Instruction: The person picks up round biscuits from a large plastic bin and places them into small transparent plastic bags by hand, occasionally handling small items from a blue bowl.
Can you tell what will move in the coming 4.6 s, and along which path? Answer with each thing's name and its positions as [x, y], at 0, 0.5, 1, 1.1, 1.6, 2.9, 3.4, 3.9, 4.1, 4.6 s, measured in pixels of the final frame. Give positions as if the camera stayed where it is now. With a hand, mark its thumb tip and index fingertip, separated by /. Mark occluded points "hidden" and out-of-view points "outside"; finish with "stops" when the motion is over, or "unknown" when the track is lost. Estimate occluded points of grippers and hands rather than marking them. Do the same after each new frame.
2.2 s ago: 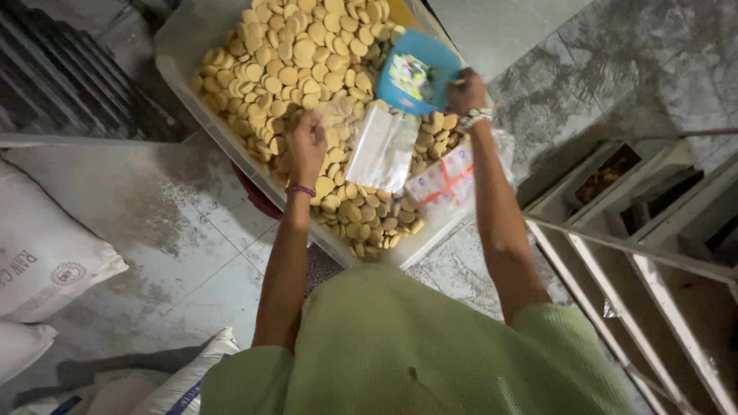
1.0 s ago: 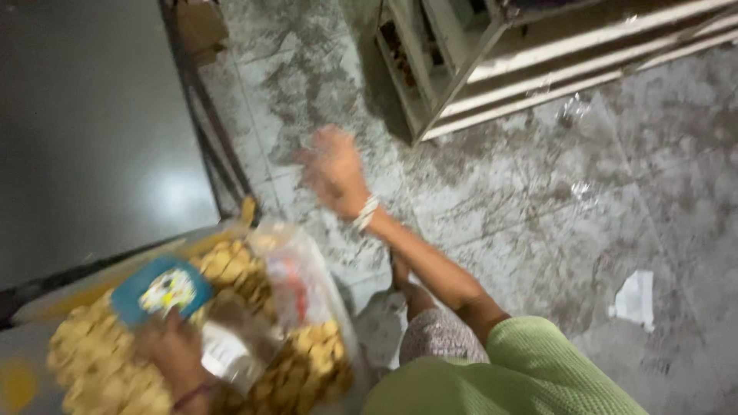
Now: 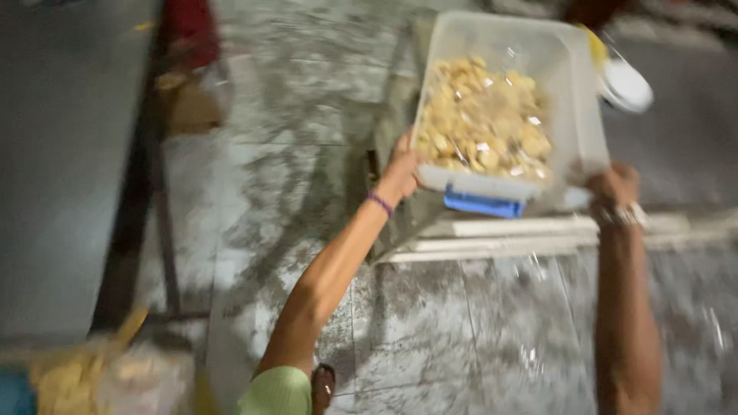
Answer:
clear tub with blue latch: [507, 113] [313, 84] [170, 115] [187, 133] [216, 179] stops
small clear plastic bag: hidden hidden [81, 365] [81, 365] [81, 365] [52, 275] [26, 332] [61, 299] [51, 294] [34, 285]
left hand: [427, 154]/[424, 122] [177, 161]/[164, 122] [12, 164]/[16, 145] [28, 168]/[31, 160] [59, 253]/[57, 248] [34, 277]/[53, 295] [29, 306]/[40, 304] [43, 297]/[38, 297] [13, 293]/[24, 273] outside
right hand: [592, 167]/[582, 169] [387, 145]/[381, 138] [216, 168]/[212, 161] [206, 175]/[207, 162] [190, 248]/[190, 246] [23, 283]/[37, 272] [24, 304]/[35, 294] [33, 314]/[36, 313] [68, 313]/[53, 314] [174, 221]/[181, 216]

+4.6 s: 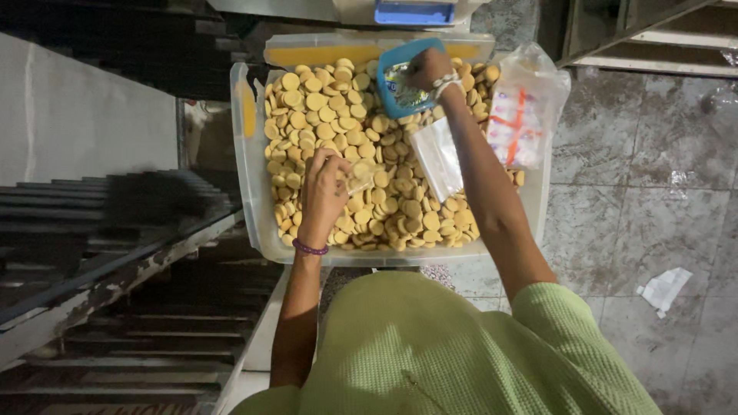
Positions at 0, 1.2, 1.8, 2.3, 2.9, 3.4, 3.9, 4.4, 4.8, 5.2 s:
small clear plastic bag: [359, 176] [354, 167] [353, 181] [356, 186] [367, 187] stops
handful of round biscuits: hidden hidden [404, 193] [410, 193] [392, 182] [426, 188] [395, 189] [406, 203] [423, 193] [415, 196]
left hand: [338, 184]/[344, 170] [335, 180]/[339, 157] [335, 186]/[339, 166] [338, 189]/[341, 167] [367, 199]/[366, 169] [359, 201]/[371, 174] [363, 204]/[371, 175] [359, 204]/[366, 175] [359, 206]/[374, 203] [359, 224]/[372, 220]
right hand: [406, 82]/[410, 74] [365, 196]/[367, 182] [419, 168]/[391, 165] [406, 195]/[394, 173] [381, 189]/[383, 176] [419, 175]/[422, 167] [384, 193]/[387, 180] [421, 176]/[390, 177] [426, 171]/[418, 173] [414, 179]/[404, 175]

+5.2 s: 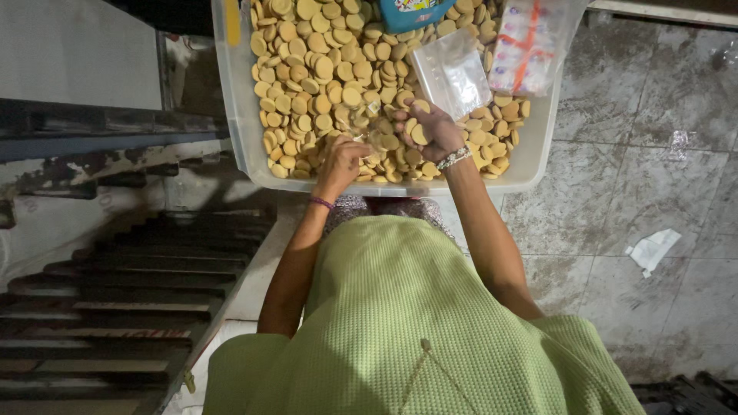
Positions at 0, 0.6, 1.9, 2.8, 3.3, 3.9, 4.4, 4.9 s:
small clear plastic bag: [364, 122] [369, 117] [368, 109] [367, 108] [382, 112] [389, 97] [392, 115] [388, 85]
left hand: [357, 154]/[370, 151] [353, 121]/[363, 107] [363, 120]/[361, 91] [355, 114]/[359, 88] [375, 118]/[381, 86] [375, 110]/[386, 83] [378, 118]/[387, 93] [376, 117]/[389, 102]
right hand: [418, 104]/[408, 100] [424, 125]/[403, 100] [414, 134]/[417, 123] [410, 123]/[408, 111] [422, 94]/[401, 95] [403, 121]/[392, 110] outside [427, 6]/outside

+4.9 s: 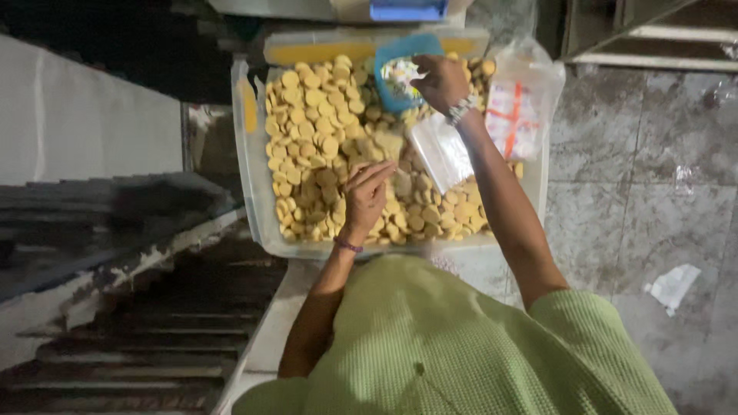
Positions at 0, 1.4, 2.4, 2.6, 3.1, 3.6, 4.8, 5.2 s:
small clear plastic bag: [386, 156] outside hidden hidden hidden hidden hidden hidden
small clear plastic bag: hidden hidden [444, 169] [434, 184] [438, 199] [374, 167] [377, 174] [387, 170]
left hand: [378, 183]/[388, 169] outside [441, 142]/[445, 142] [443, 148]/[444, 143] [431, 164]/[441, 152] [364, 148]/[371, 140] [359, 167]/[363, 156] [377, 166]/[378, 152]
right hand: [416, 88]/[415, 72] outside [451, 152]/[470, 138] [453, 153]/[456, 150] [466, 164]/[460, 166] [406, 169]/[416, 147] [448, 139]/[415, 137] [441, 136]/[417, 131]

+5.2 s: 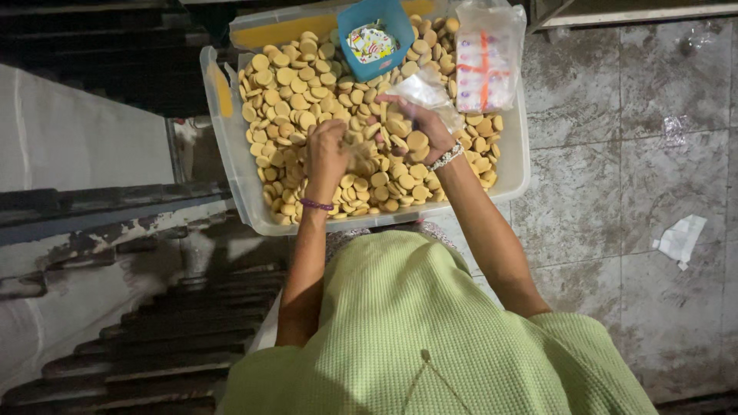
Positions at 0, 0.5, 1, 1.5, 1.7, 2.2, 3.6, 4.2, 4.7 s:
small clear plastic bag: [357, 146] [363, 139] [364, 137] [366, 135] [368, 133] [358, 121] [358, 138] [363, 133] [360, 124]
handful of round biscuits: [404, 131] [387, 126] [385, 105] [388, 110] [390, 108] [412, 127] [413, 137] [385, 131] [405, 121]
left hand: [347, 144]/[346, 129] [357, 144]/[355, 126] [360, 147]/[355, 135] [365, 146]/[363, 125] [365, 146]/[365, 122] [349, 105]/[350, 96] [345, 161]/[352, 158] [370, 136]/[369, 113] [351, 131]/[354, 108]
right hand: [402, 100]/[379, 100] [375, 112]/[363, 110] [375, 93]/[372, 95] [389, 87]/[381, 91] [389, 88]/[381, 92] [424, 95]/[401, 104] [414, 112]/[411, 115] [374, 126]/[372, 114] [417, 91]/[388, 99]

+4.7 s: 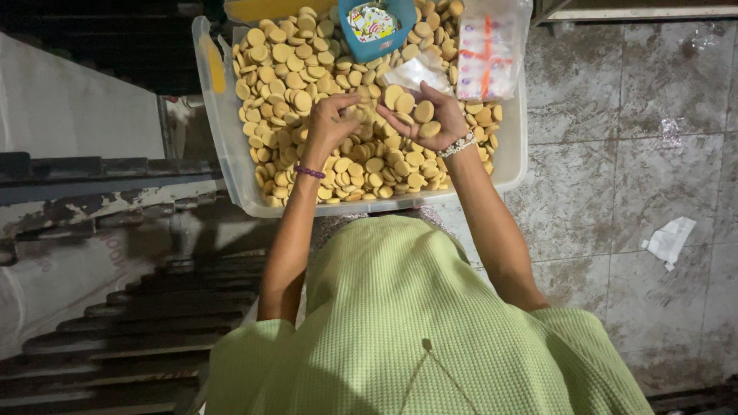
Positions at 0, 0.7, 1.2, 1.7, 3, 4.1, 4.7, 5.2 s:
stack of clear plastic bags: [416, 76] [416, 76] [416, 76] [416, 76] [416, 76] [416, 76] [411, 103] [413, 72]
handful of round biscuits: [412, 111] [422, 124] [419, 126] [400, 122] hidden hidden hidden hidden
left hand: [355, 118]/[360, 95] [363, 126]/[363, 100] [358, 125]/[361, 101] [371, 123]/[371, 101] [363, 120]/[369, 101] unknown
right hand: [426, 80]/[396, 87] [433, 112]/[400, 102] [426, 93]/[398, 103] [408, 87]/[385, 103] [383, 45]/[384, 41] unknown

